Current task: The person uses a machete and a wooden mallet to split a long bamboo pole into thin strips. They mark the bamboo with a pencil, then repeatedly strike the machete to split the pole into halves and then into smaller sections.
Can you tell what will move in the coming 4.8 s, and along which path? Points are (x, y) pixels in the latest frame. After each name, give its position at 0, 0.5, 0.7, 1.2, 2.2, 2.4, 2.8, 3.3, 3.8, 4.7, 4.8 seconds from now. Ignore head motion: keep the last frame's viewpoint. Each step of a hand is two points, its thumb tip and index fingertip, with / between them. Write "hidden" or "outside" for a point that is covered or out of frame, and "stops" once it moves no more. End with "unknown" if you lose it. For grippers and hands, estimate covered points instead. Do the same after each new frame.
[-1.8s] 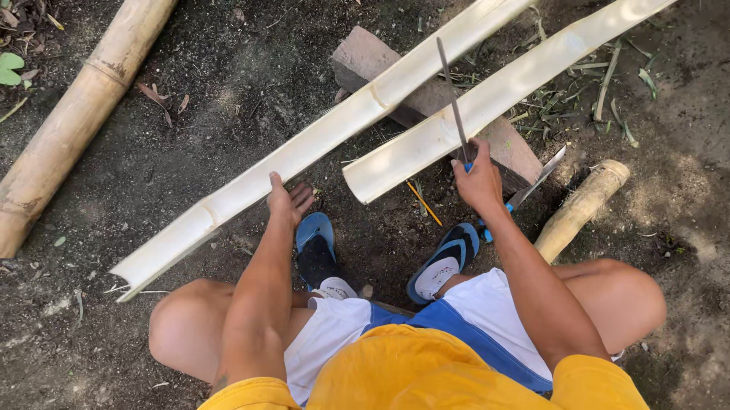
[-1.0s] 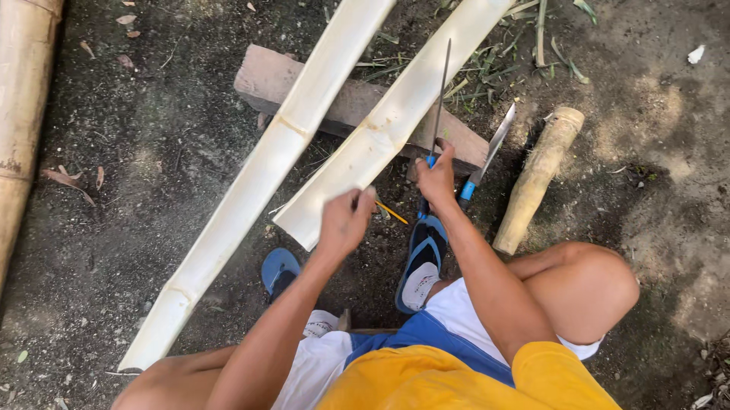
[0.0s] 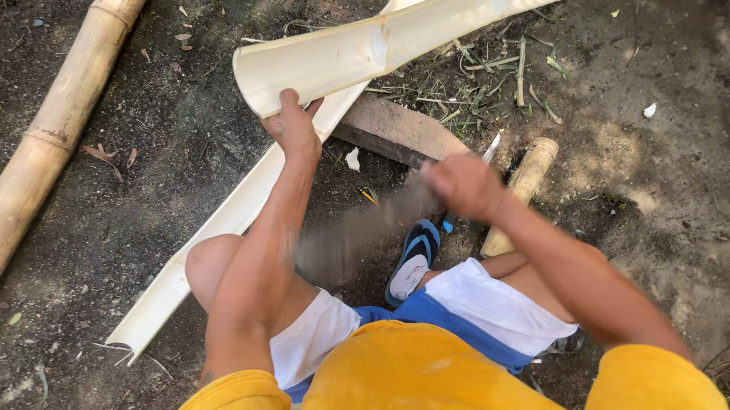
machete with blue handle: (382, 219) (379, 160) (443, 113) (383, 249) (482, 113) (407, 164) (472, 149) (441, 134) (437, 168) (456, 185) (437, 168)
pale half bamboo pole: (399, 40) (401, 35) (399, 41) (415, 32) (407, 52) (399, 57) (397, 63) (294, 91) (262, 90) (243, 106) (243, 109)
left hand: (294, 93)/(276, 83) (301, 93)/(285, 85) (306, 97)/(287, 88) (309, 79)/(294, 69) (307, 99)/(288, 91) (315, 112)/(303, 104) (317, 121)/(298, 115) (245, 105)/(232, 100) (225, 104)/(221, 96) (263, 118)/(242, 114) (264, 121)/(243, 115)
right hand: (442, 176)/(438, 160) (437, 177)/(433, 154) (465, 148)/(464, 136) (467, 184)/(453, 169) (523, 144)/(525, 137) (454, 180)/(453, 159) (482, 172)/(487, 162) (443, 182)/(455, 157) (441, 206)/(450, 183) (471, 208)/(479, 201) (445, 204)/(453, 192)

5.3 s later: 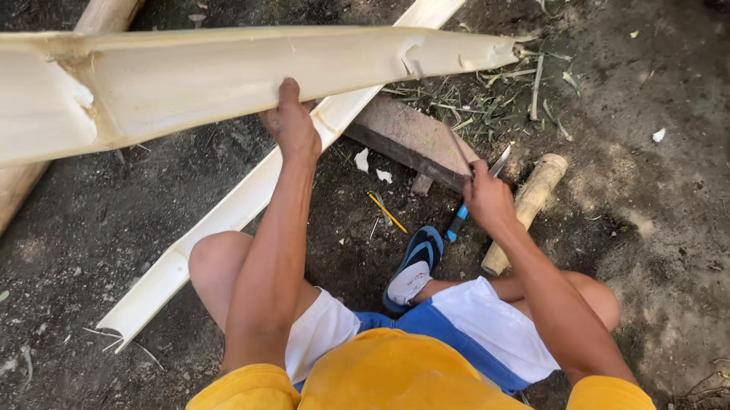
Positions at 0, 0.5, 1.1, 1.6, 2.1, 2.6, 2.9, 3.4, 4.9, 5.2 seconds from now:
machete with blue handle: (454, 139) (495, 118) (461, 144) (420, 164) (473, 138) (487, 155) (499, 148) (519, 207) hidden hidden
pale half bamboo pole: (268, 71) (290, 75) (300, 82) (312, 88) (350, 112) (474, 91) (499, 98) (617, 121) (545, 128) (545, 128)
long green-backed split bamboo: (265, 180) (265, 180) (265, 180) (265, 180) (265, 180) (265, 180) (265, 180) (265, 180) (341, 148) (294, 165)
left hand: (289, 78)/(273, 69) (313, 69)/(303, 43) (322, 75)/(313, 57) (315, 99)/(297, 101) (359, 121)/(354, 116) (391, 174)/(394, 134) (422, 170)/(431, 146) (480, 199)/(510, 175) (296, 145)/(290, 157) (317, 165)/(290, 132)
right hand: (468, 178)/(474, 169) (523, 149)/(526, 136) (472, 187)/(466, 186) (444, 202)/(450, 180) (463, 181)/(470, 180) (470, 192)/(493, 176) (475, 189)/(506, 174) (491, 226)/(515, 223) (470, 97)/(448, 98) (409, 121)/(388, 113)

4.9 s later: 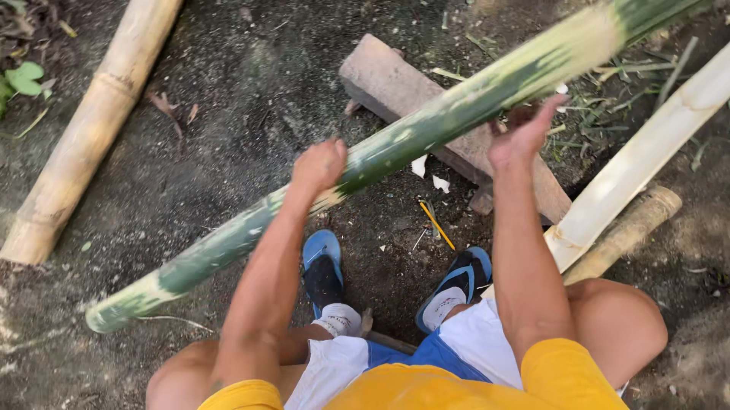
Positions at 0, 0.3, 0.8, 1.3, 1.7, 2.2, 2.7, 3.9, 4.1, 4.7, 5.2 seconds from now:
long green-backed split bamboo: (382, 154) (327, 180) (283, 245) (271, 216) (272, 204) (265, 186) (243, 202) (286, 247) (272, 242) outside (214, 226)
green bamboo strip: hidden hidden hidden (390, 246) (384, 236) (305, 271) (316, 242) (260, 409) stops
green bamboo strip: hidden hidden hidden hidden hidden hidden hidden hidden (453, 260) (296, 264) (289, 289)
left hand: (339, 141)/(334, 151) (354, 171)/(332, 129) (425, 151)/(404, 103) (415, 99)/(410, 41) (401, 121)/(409, 36) (299, 91)/outside (377, 89)/(378, 26) (438, 101)/(399, 91) (438, 108)/(396, 83) outside (372, 67)/(368, 39)
right hand: (555, 97)/(527, 91) (468, 124)/(447, 108) (481, 113)/(456, 111) (442, 119)/(448, 124) (453, 122)/(457, 125) (467, 133)/(463, 146) (467, 131)/(455, 126) (458, 85)/(457, 81) (452, 90)/(448, 102) (448, 135)/(448, 147) (424, 145)/(426, 142)

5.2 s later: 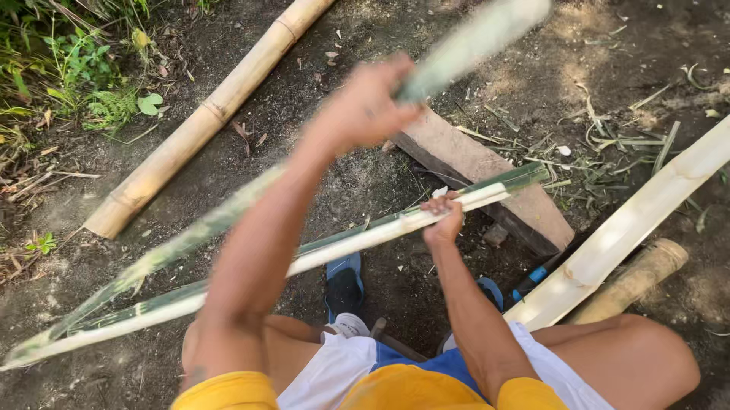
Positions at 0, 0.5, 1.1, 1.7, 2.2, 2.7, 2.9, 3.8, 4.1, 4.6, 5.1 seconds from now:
long green-backed split bamboo: (268, 188) (263, 220) (315, 237) (318, 226) (311, 253) (342, 232) (407, 186) (449, 233) (419, 199) (407, 214) (419, 214)
green bamboo strip: (308, 260) (281, 236) (292, 262) stops
left hand: (407, 111)/(408, 94) (408, 192)/(409, 156) (486, 166)/(457, 149) (473, 116)/(456, 132) outside/(297, 12) (370, 228)/(361, 229) (423, 171)/(411, 162) (264, 57)/(250, 79) (391, 145)/(387, 149) (405, 174)/(388, 172) (409, 205)/(392, 188)
right hand: (447, 200)/(449, 198) (478, 185)/(476, 186) (510, 164)/(503, 164) (483, 137)/(466, 137) (492, 213)/(478, 201) (508, 135)/(488, 129) (457, 176)/(429, 168) (487, 201)/(468, 209) (408, 197)/(404, 219) (427, 193)/(413, 214) (439, 199)/(416, 206)

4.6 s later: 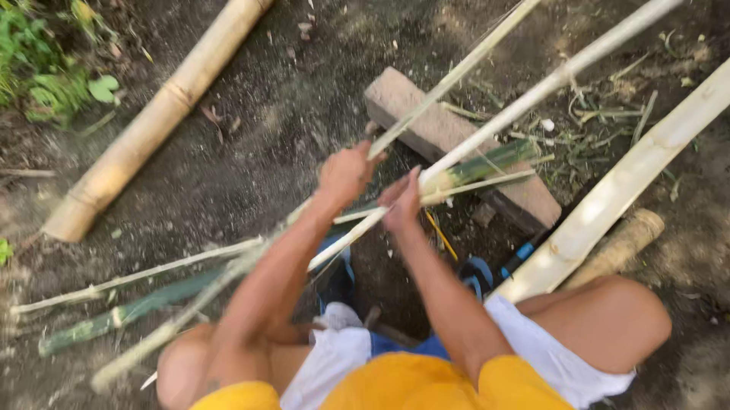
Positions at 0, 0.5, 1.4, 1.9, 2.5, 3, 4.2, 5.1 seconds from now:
long green-backed split bamboo: (394, 199) (410, 195) (343, 98) (434, 84) (440, 17) (458, 54) stops
green bamboo strip: (257, 243) (257, 243) (257, 243) (257, 243) (257, 243) (352, 123) (337, 92) (379, 126)
left hand: (389, 159)/(372, 158) (395, 190)/(377, 173) (318, 84)/(311, 47) (393, 243)/(377, 216) (367, 134)/(372, 109) (417, 189)/(421, 163) (418, 135)/(404, 109) (394, 110)/(367, 125)
right hand: (412, 177)/(399, 198) (424, 183)/(401, 190) (419, 175)/(425, 166) (418, 112)/(433, 103) (431, 111)/(432, 109) (462, 174)/(464, 183) (470, 123)/(440, 118) (482, 152)/(460, 173)

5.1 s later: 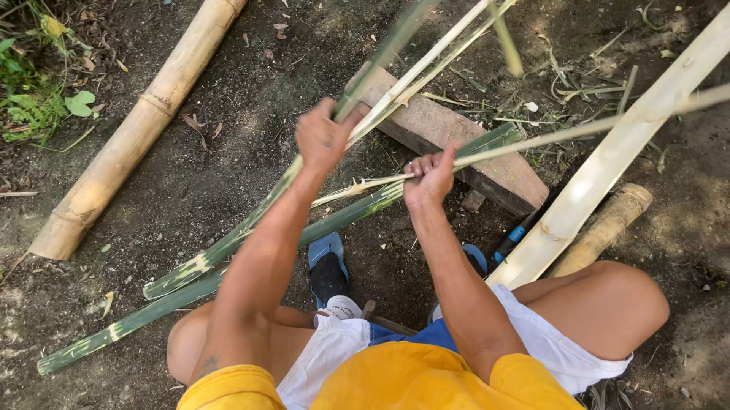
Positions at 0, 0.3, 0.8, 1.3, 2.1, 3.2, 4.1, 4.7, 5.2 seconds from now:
long green-backed split bamboo: (428, 66) (428, 66) (428, 66) (428, 66) (428, 66) (428, 66) (428, 66) outside (289, 14)
green bamboo strip: (342, 171) (360, 200) (373, 233) (400, 210) (391, 192) (329, 83) (372, 35) (350, 43) (321, 66)
left hand: (367, 110)/(341, 126) (273, 57)/(268, 85) outside (397, 136)/(386, 137) (383, 147)/(370, 149) (297, 88)/(277, 53) (343, 140)/(337, 129) (331, 132)/(328, 121) (305, 133)/(293, 129)
right hand: (459, 145)/(438, 167) (458, 181)/(442, 199) (446, 214)/(440, 227) (448, 183)/(447, 199) (477, 172)/(468, 189) (427, 186)/(434, 186) (395, 114)/(401, 125) (352, 118)/(355, 122) (307, 147)/(306, 141)

